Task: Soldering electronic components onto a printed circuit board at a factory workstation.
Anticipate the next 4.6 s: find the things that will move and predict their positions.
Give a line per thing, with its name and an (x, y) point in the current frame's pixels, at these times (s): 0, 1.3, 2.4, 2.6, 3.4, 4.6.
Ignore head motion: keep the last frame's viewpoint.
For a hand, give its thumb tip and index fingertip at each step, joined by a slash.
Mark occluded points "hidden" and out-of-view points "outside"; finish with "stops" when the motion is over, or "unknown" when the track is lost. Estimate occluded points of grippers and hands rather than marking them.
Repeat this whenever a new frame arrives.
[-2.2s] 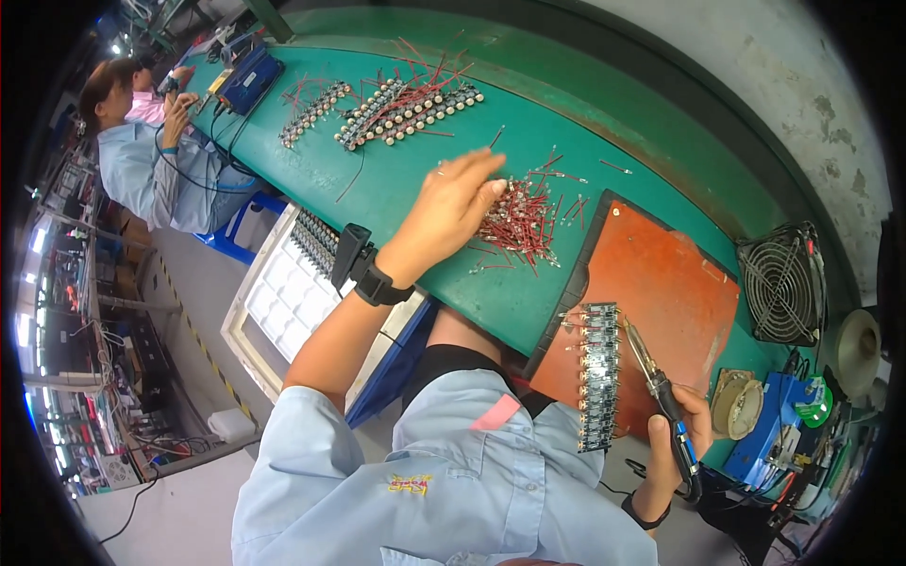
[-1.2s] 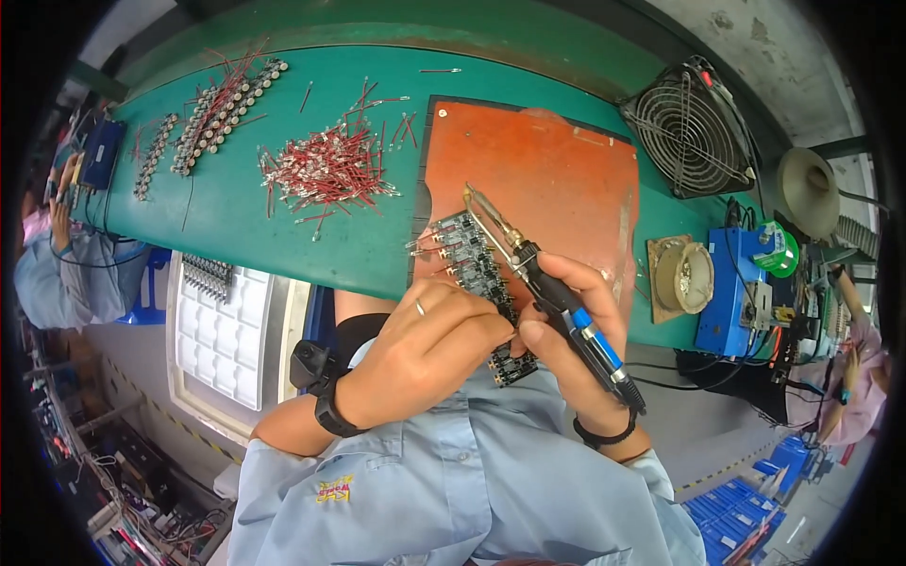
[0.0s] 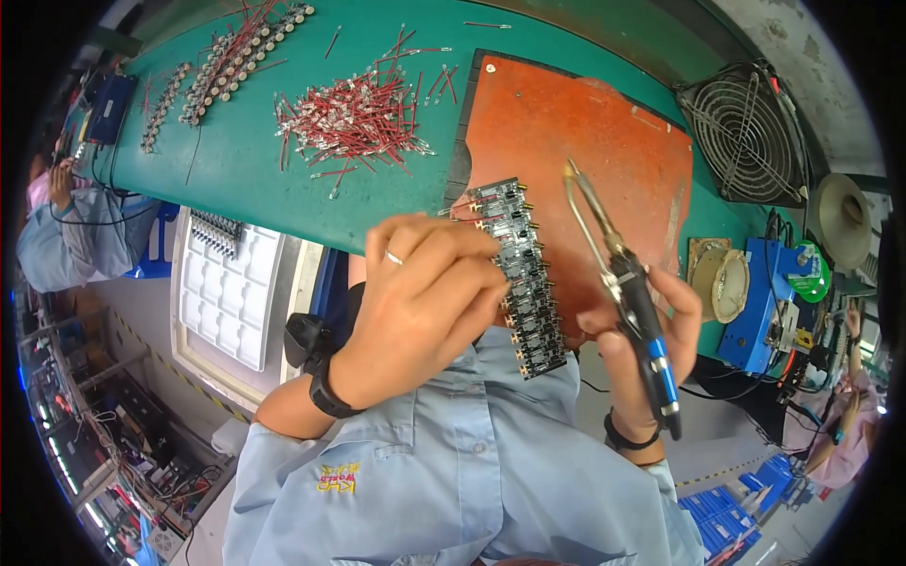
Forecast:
blue and black soldering iron: (636, 300) (608, 369) (652, 315) (649, 318) (614, 298) (592, 303)
LED with red leads: hidden hidden hidden (343, 175) (565, 333) (545, 333)
left hand: (490, 291)/(491, 282) (491, 267)/(493, 255) (402, 198)/(391, 186) (334, 177)/(326, 168) (547, 334)/(556, 320) (525, 336)/(528, 329)
right hand: (603, 341)/(639, 278) (578, 402)/(617, 343) (640, 354)/(668, 296) (633, 351)/(661, 293) (579, 325)/(614, 260) (557, 329)/(588, 271)

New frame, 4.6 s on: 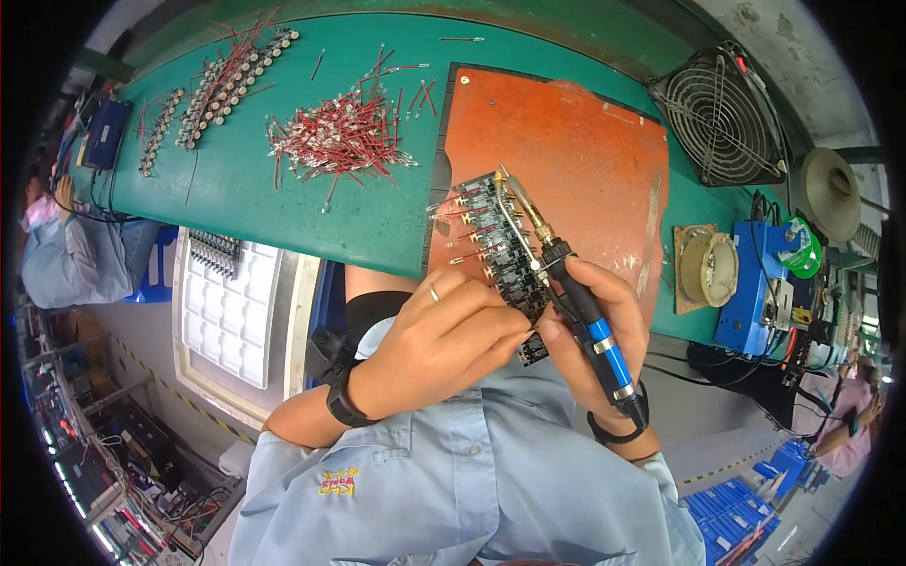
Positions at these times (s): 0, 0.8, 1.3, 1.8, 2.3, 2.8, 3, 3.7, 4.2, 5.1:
blue and black soldering iron: (578, 294) (598, 290) (619, 360) (610, 355) (644, 346) (642, 340) (623, 347) (614, 341) (646, 337) (628, 301)
LED with red leads: (534, 327) (521, 313) hidden hidden hidden hidden hidden hidden hidden (471, 233)
left hand: (515, 332)/(517, 323) (500, 319)/(502, 311) (487, 273)/(487, 268) (488, 275)/(487, 267) (489, 271)/(489, 266) (502, 258)/(499, 238) (493, 255)/(491, 241) (492, 253)/(492, 243) (491, 244)/(492, 237) (414, 286)/(409, 277)
right hand: (546, 323)/(571, 263) (570, 329)/(606, 259) (596, 395)/(629, 334) (585, 383)/(611, 327) (613, 389)/(651, 325) (621, 379)/(650, 313) (596, 377)/(627, 318) (593, 372)/(615, 313) (623, 369)/(654, 306) (603, 337)/(625, 261)

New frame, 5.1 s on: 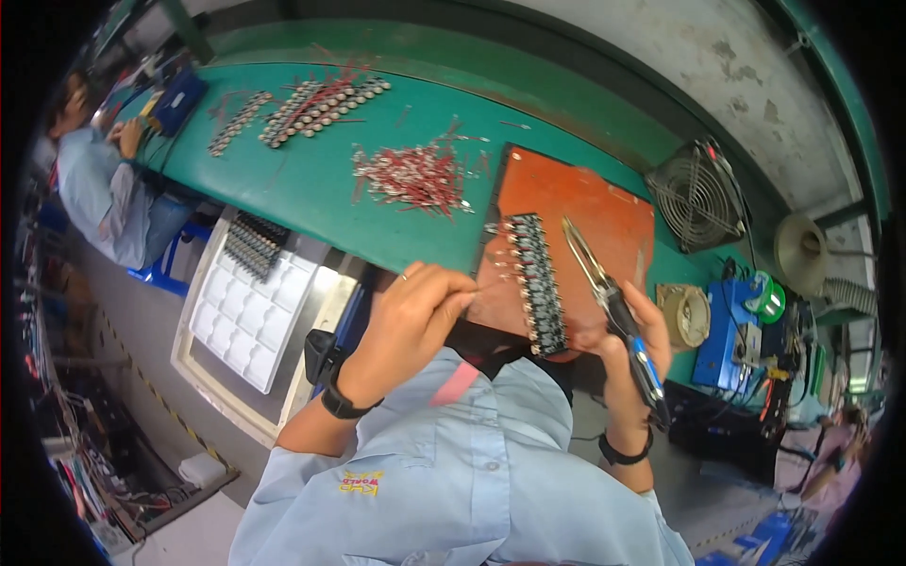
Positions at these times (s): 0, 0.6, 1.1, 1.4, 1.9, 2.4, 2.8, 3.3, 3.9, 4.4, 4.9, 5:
blue and black soldering iron: (620, 316) (592, 317) (609, 317) (614, 313) (616, 368) (606, 365) (638, 357) (611, 366) (633, 348) (638, 324) (633, 319) (630, 318)
LED with red leads: (483, 290) (558, 336) (560, 330) hidden hidden hidden hidden hidden hidden hidden (518, 278) (518, 278)
LED with red leads: hidden hidden hidden hidden hidden hidden hidden hidden hidden hidden (363, 196) (383, 225)
left hand: (464, 295)/(462, 287) (542, 341)/(549, 328) (540, 335)/(543, 324) (524, 319)/(528, 310) (517, 297)/(520, 288) (516, 298)/(520, 287) (515, 299)/(521, 286) (515, 299)/(522, 286) (520, 299)/(524, 285) (526, 285)/(527, 264) (357, 204)/(349, 205) (376, 230)/(368, 229)
right hand: (603, 338)/(618, 291) (565, 337)/(588, 290) (583, 339)/(607, 293) (594, 340)/(619, 295) (597, 395)/(622, 348) (589, 391)/(611, 344) (608, 391)/(638, 342) (592, 392)/(614, 347) (616, 378)/(642, 333) (630, 347)/(645, 310) (626, 331)/(637, 298) (624, 332)/(635, 299)

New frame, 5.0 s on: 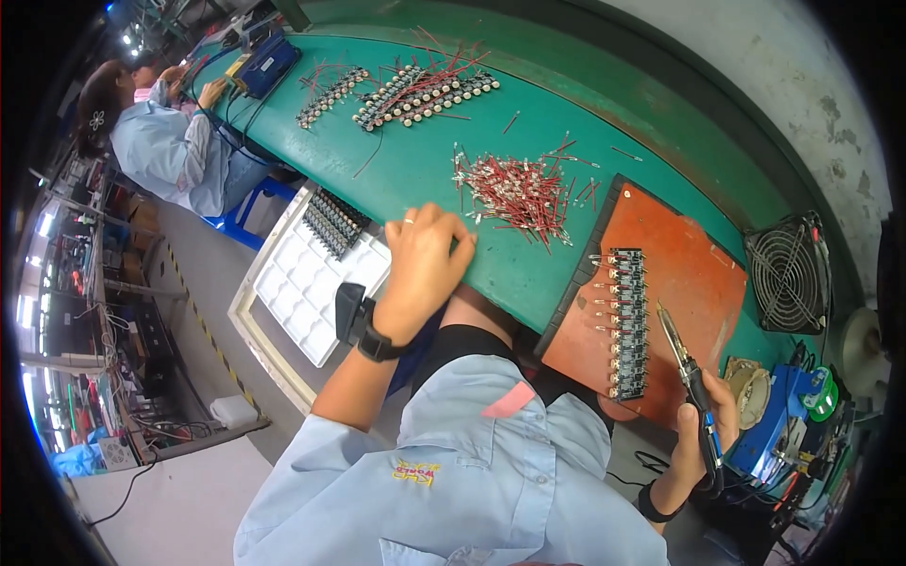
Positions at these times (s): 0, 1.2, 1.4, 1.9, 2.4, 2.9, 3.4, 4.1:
blue and black soldering iron: (697, 392) (660, 389) (657, 386) (676, 386) (693, 429) (673, 436) (671, 437) (680, 433)
LED with red leads: (474, 235) (622, 409) (621, 403) (627, 395) hidden hidden hidden hidden
left hand: (467, 239)/(458, 236) (604, 410)/(619, 398) (604, 403)/(616, 393) (608, 395)/(619, 386) (608, 347)/(612, 342) stops
right hand: (687, 406)/(707, 373) (629, 404)/(667, 362) (629, 405)/(666, 362) (648, 406)/(681, 363) (660, 450)/(703, 408) (647, 453)/(681, 414) (647, 454)/(680, 415) (656, 456)/(692, 413)

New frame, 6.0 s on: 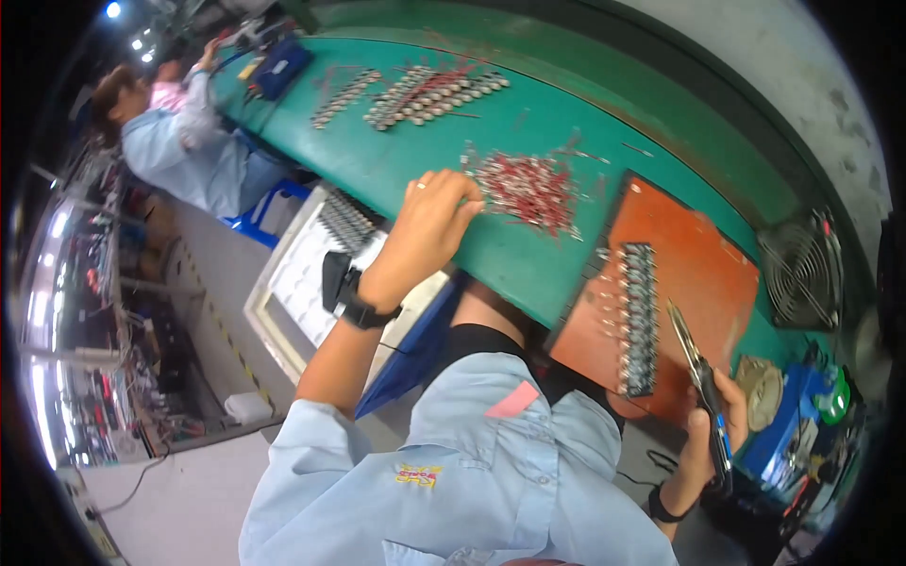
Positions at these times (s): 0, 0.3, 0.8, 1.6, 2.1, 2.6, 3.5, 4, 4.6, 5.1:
blue and black soldering iron: (706, 393) (690, 385) (685, 394) (706, 414) (678, 447) (673, 443) (712, 424) (719, 391) (721, 379) (681, 385)
LED with red leads: (484, 205) (640, 379) (641, 400) hidden hidden hidden hidden hidden (618, 338) (618, 338)
LED with red leads: hidden hidden hidden hidden hidden hidden hidden hidden (465, 217) (629, 398)
left hand: (476, 211)/(473, 209) (620, 373)/(628, 366) (625, 400)/(635, 392) (606, 358)/(614, 353) (612, 352)/(617, 348) (614, 352)/(618, 348) (612, 352)/(618, 346) (621, 344)/(622, 331) (456, 225)/(450, 219) (615, 401)/(626, 392)
right hand: (699, 412)/(720, 373) (667, 400)/(700, 357) (652, 406)/(689, 366) (687, 435)/(715, 395) (650, 466)/(686, 425) (647, 467)/(683, 424) (690, 443)/(720, 404) (713, 415)/(731, 378) (714, 400)/(730, 360) (648, 400)/(689, 358)

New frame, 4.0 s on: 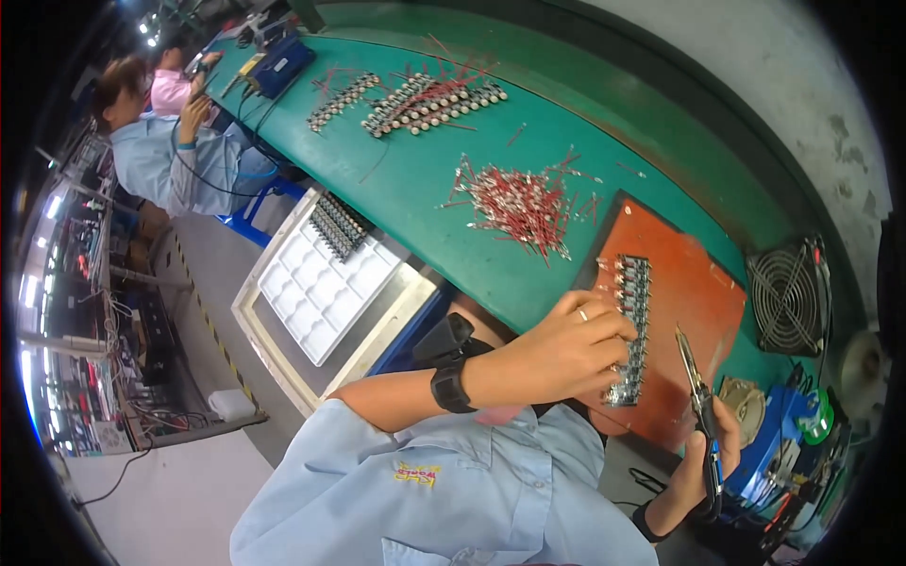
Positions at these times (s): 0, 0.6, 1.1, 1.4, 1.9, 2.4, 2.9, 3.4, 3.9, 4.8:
blue and black soldering iron: (704, 415) (706, 404) (667, 408) (660, 417) (667, 420) (683, 465) (658, 470) (652, 468) (696, 463) (701, 402)
LED with red leads: hidden (464, 228) (614, 417) (611, 423) (613, 419) hidden hidden hidden hidden (599, 383)
left hand: (610, 364)/(612, 352) (455, 236)/(449, 230) (601, 420)/(612, 412) (602, 423)/(611, 415) (603, 417)/(611, 410) (602, 379)/(606, 376) (604, 377)/(608, 374) (604, 377)/(608, 374) (604, 376)/(609, 373) (497, 139)/(487, 133)
right hand: (696, 438)/(716, 403) (698, 424)/(717, 386) (633, 421)/(676, 382) (628, 426)/(669, 395) (634, 433)/(673, 400) (655, 483)/(699, 445) (632, 487)/(668, 450) (626, 487)/(664, 451) (669, 485)/(710, 448) (691, 416)/(711, 387)

